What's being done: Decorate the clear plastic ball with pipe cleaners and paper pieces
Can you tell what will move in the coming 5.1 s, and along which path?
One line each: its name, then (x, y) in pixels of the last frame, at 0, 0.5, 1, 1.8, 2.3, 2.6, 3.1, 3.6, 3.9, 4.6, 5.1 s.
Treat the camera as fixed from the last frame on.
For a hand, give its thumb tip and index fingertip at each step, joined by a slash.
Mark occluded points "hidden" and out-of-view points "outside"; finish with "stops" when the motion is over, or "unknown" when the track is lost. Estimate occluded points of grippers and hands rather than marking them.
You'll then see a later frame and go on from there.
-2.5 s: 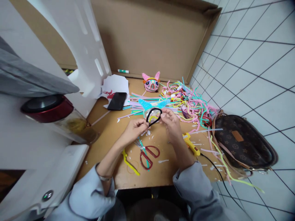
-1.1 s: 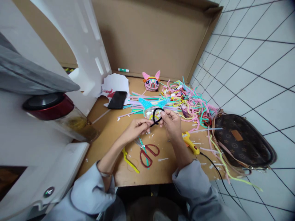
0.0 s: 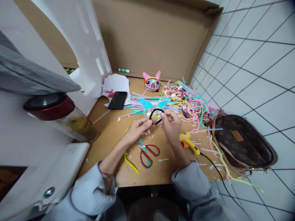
black pipe cleaner: (156, 115) (157, 117) (156, 116) (155, 114) (156, 115) (154, 115) (154, 113) (159, 115) (158, 114) (158, 123) (149, 128)
left hand: (153, 121)/(154, 126) (154, 124)/(152, 131) (155, 124)/(151, 130) (147, 121)/(144, 129) (149, 122)/(145, 129) (146, 120)/(146, 126) (145, 119)/(141, 127) (150, 121)/(144, 128) (150, 119)/(146, 126) (140, 114)/(139, 122) (151, 121)/(151, 124)
right hand: (161, 113)/(162, 116) (162, 112)/(163, 114) (160, 113)/(161, 116) (161, 112)/(162, 117) (165, 110)/(164, 115) (163, 111)/(163, 115) (163, 112)/(163, 113) (169, 111)/(174, 112) (168, 111)/(172, 112) (162, 114)/(163, 114) (157, 113)/(154, 119)

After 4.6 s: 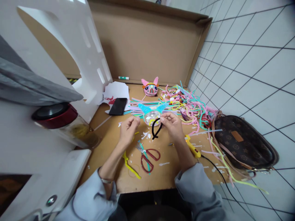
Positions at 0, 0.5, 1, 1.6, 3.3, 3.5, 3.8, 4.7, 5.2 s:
black pipe cleaner: (156, 127) (149, 132) (147, 134) (140, 124) (152, 145) (153, 147) (149, 151) (151, 127) (141, 116)
red-handled scissors: (148, 157) (148, 157) (148, 157) (148, 157) (160, 154) (161, 156) (161, 156) stops
left hand: (139, 118)/(138, 126) (150, 125)/(151, 128) (148, 125)/(149, 128) (140, 117)/(140, 118) (154, 141)/(153, 140) (155, 143)/(154, 142) (154, 146)/(153, 145) (149, 125)/(144, 124) (134, 116)/(137, 116)
right hand: (160, 117)/(162, 118) (156, 117)/(153, 123) (149, 124)/(151, 126) (152, 163)/(148, 156) (152, 148)/(157, 151) (154, 150)/(160, 157) (153, 153)/(157, 156) (153, 133)/(149, 128) (147, 118)/(143, 120)

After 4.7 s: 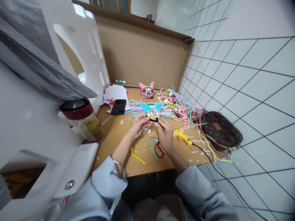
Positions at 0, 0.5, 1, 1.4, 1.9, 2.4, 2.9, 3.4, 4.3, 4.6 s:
black pipe cleaner: (153, 120) (144, 112) (143, 117) (147, 114) (150, 115) (155, 114) (155, 113) (157, 112) (151, 116) (149, 118)
yellow hot glue gun: (182, 136) (182, 136) (182, 136) (182, 136) (182, 136) (176, 135) (179, 124) (181, 127) (181, 123) (181, 123)
left hand: (152, 118)/(147, 119) (139, 112)/(140, 112) (143, 118)/(143, 122) (146, 115)/(145, 118) (147, 119)/(149, 119) (149, 118)/(150, 117) (149, 119)/(149, 117) (153, 119)/(151, 119) (147, 118)/(149, 118) (146, 117)/(147, 118)
right hand: (156, 123)/(152, 121) (149, 114)/(145, 116) (146, 118)/(144, 120) (150, 117)/(147, 119) (154, 118)/(151, 116) (182, 139)/(180, 138) (185, 128)/(183, 126) (176, 117)/(173, 115) (152, 116)/(153, 119) (150, 117)/(151, 120)

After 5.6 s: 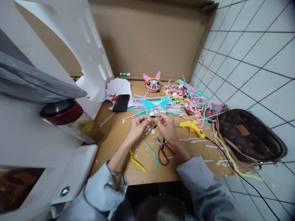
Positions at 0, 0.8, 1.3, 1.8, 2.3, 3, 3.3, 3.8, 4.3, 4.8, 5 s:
right hand: (155, 119)/(153, 118) (152, 121)/(152, 125) (153, 122)/(152, 124) (153, 122)/(151, 122) (152, 122)/(151, 121) (154, 120)/(151, 121) (152, 123)/(151, 124) (156, 119)/(152, 117) (152, 122)/(151, 120) (154, 122)/(152, 121) (154, 122)/(153, 123)

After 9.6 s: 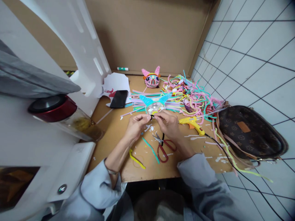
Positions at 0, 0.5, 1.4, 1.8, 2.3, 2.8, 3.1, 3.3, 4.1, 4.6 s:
right hand: (156, 116)/(152, 119) (149, 121)/(150, 122) (152, 120)/(151, 119) (154, 117)/(151, 116) (152, 119)/(149, 118) (152, 119)/(152, 119) (153, 120)/(153, 119) (153, 120)/(151, 117) (151, 120)/(149, 121) (149, 122)/(149, 115)

